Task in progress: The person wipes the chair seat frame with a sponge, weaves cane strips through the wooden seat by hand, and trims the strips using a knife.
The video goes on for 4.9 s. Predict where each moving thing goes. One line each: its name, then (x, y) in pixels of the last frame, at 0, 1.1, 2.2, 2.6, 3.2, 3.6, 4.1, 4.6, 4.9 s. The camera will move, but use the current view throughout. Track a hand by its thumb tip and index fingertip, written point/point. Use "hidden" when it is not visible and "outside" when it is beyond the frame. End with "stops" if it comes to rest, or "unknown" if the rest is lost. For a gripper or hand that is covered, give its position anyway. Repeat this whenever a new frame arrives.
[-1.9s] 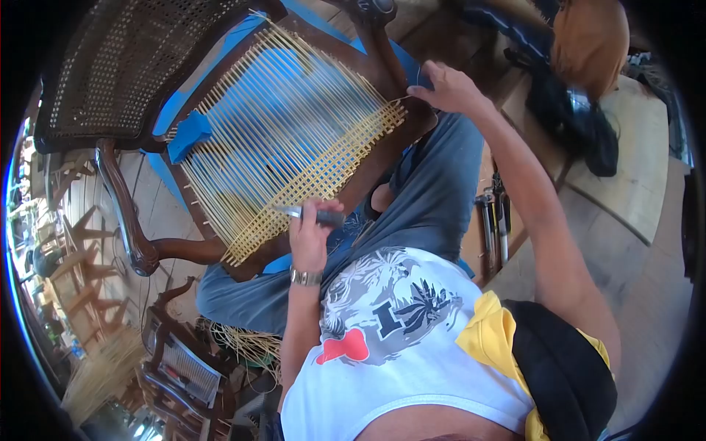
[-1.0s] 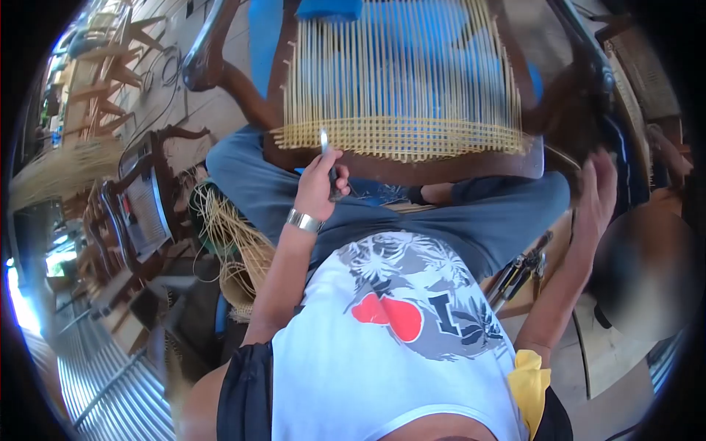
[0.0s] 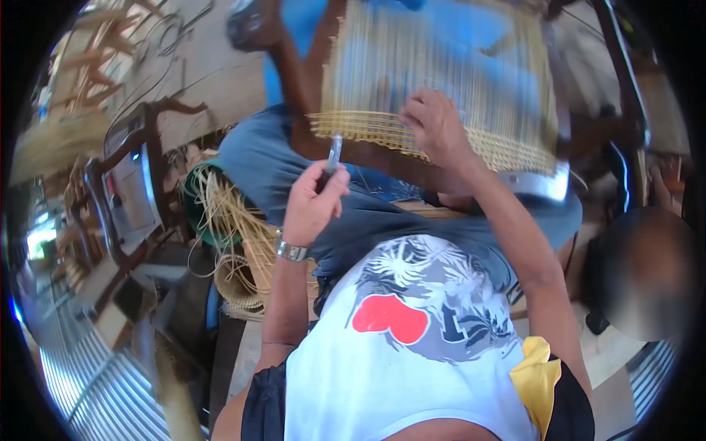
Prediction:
black-handled knife: (332, 163) (421, 138) stops
thin cane strip: hidden (455, 95) (449, 101) (445, 98) (435, 96) (436, 97) (435, 98) (434, 95) (429, 95)
left hand: (343, 173)/(344, 171) (439, 105)/(432, 97) (429, 97)/(422, 98) (424, 94)/(416, 91) (414, 90)/(406, 91) (411, 96)/(407, 96) (415, 91)/(410, 92) (409, 92)/(401, 94) (401, 90)/(395, 95)
right hand: (406, 117)/(410, 108) (468, 103)/(470, 99) (468, 112)/(469, 113) (464, 105)/(465, 105) (453, 101)/(457, 101) stops

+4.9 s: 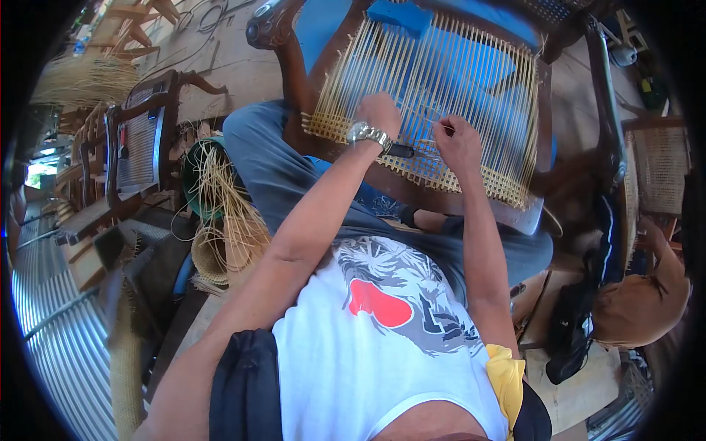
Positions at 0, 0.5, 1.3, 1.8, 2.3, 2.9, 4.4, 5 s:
thin cane strip: (417, 115) (413, 113) (410, 112) (404, 111) (400, 106) (404, 115) (393, 100) (395, 101)
left hand: (394, 107)/(388, 111) (387, 104)/(383, 105) (382, 102)/(375, 106) (375, 99)/(371, 101) (371, 94)/(367, 98) (368, 102)/(364, 104) (361, 83)/(366, 79) (367, 85)/(371, 82)
right hand: (438, 123)/(441, 125) (436, 122)/(438, 125) (433, 126)/(439, 127) (434, 125)/(436, 126) (431, 123)/(433, 125) (434, 127)/(437, 128) (427, 127)/(430, 127) (424, 126)/(427, 126)

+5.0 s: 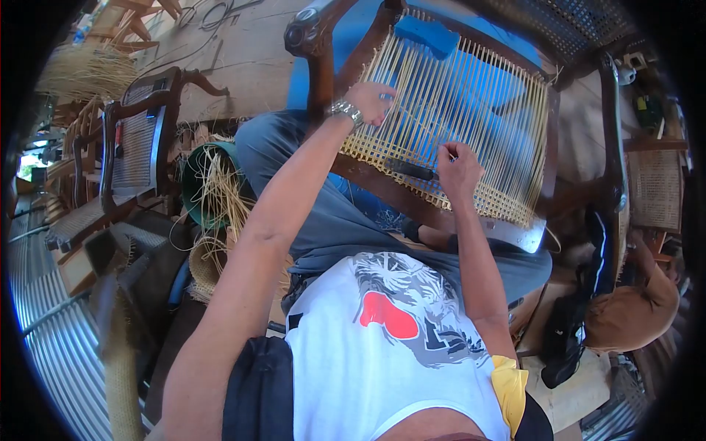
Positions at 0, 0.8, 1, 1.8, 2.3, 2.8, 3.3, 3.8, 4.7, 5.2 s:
black-handled knife: (420, 172) (420, 172) (420, 172) (397, 166) (518, 184) (485, 248) (445, 172) (459, 183) (486, 118) (454, 104)
thin cane strip: (417, 121) (370, 127) (366, 128) (367, 131) (394, 129) (408, 137) (386, 131) (402, 136) (395, 139) (395, 139)
left hand: (391, 103)/(393, 99) (322, 122)/(316, 124) (245, 113)/(241, 115) (345, 113)/(344, 101) (361, 121)/(359, 114) (363, 138)/(352, 134) (360, 129)/(347, 118) (370, 133)/(359, 129) (363, 132)/(368, 130) (352, 137)/(359, 135)
right hand: (444, 148)/(446, 148) (442, 158)/(448, 144) (511, 197)/(520, 186) (399, 175)/(393, 163) (537, 214)/(529, 209) (500, 252)/(496, 240) (467, 181)/(459, 180) (475, 196)/(469, 190) (486, 126)/(480, 127) (466, 102)/(460, 102)

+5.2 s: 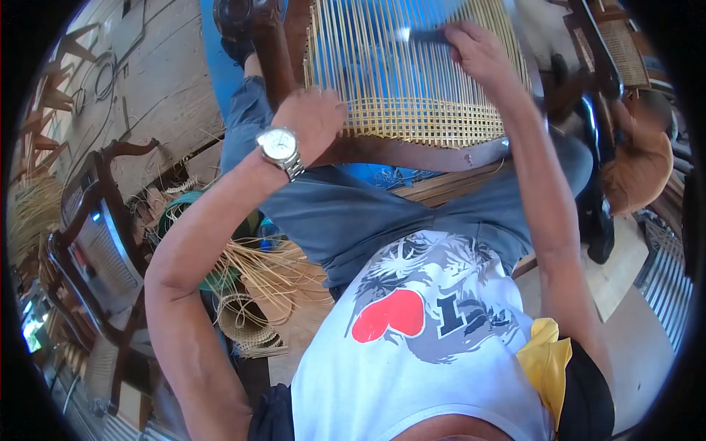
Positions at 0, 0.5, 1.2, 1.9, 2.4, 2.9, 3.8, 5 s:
black-handled knife: (424, 35) (419, 52) (427, 88) (456, 89) (476, 74) (478, 102) (443, 51) (405, 52)
right hand: (449, 30)/(437, 32) (441, 44)/(432, 47) (446, 72)/(440, 75) (475, 74)/(468, 75) (495, 78)/(488, 77) (499, 95)/(494, 91) (464, 51)/(458, 52) (431, 44)/(422, 47)

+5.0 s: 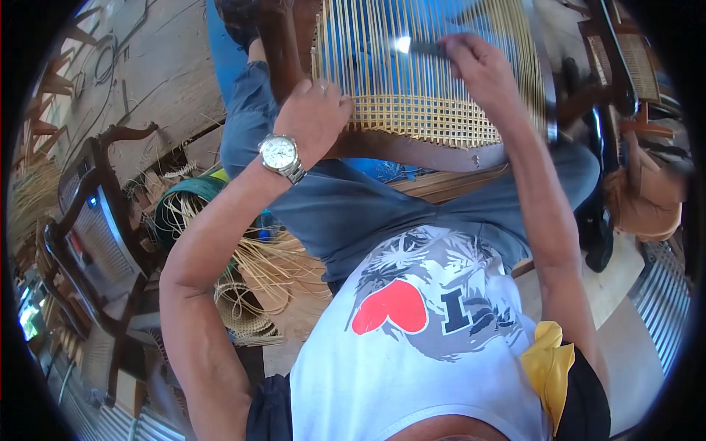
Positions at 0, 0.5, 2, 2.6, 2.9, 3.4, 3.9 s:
black-handled knife: (421, 47) (433, 90) (492, 68) (465, 50) (439, 74) (442, 48) (455, 48)
left hand: (330, 114)/(340, 104) (334, 112)/(342, 102) (308, 197)/(302, 177) (297, 173)/(276, 139) stops
right hand: (449, 43)/(439, 44) (455, 77)/(450, 79) (507, 80)/(502, 79) (492, 60)/(483, 59) (469, 68)/(462, 69) (468, 54)/(458, 56) (481, 51)/(472, 52)

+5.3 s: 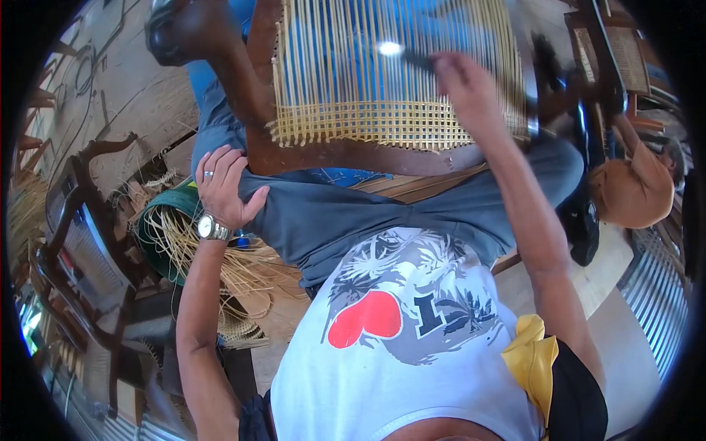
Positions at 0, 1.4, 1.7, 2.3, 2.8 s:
black-handled knife: (414, 57) (455, 77) (476, 82) (470, 88) (428, 127)
left hand: (264, 184)/(244, 158) (263, 185)/(246, 159) (252, 178)/(236, 157) (237, 187)/(221, 182) (290, 120)/(285, 117)
right hand: (440, 63)/(431, 63) (478, 77)/(471, 76) (495, 93)/(489, 91) (495, 97)/(485, 90) (456, 126)/(451, 109)

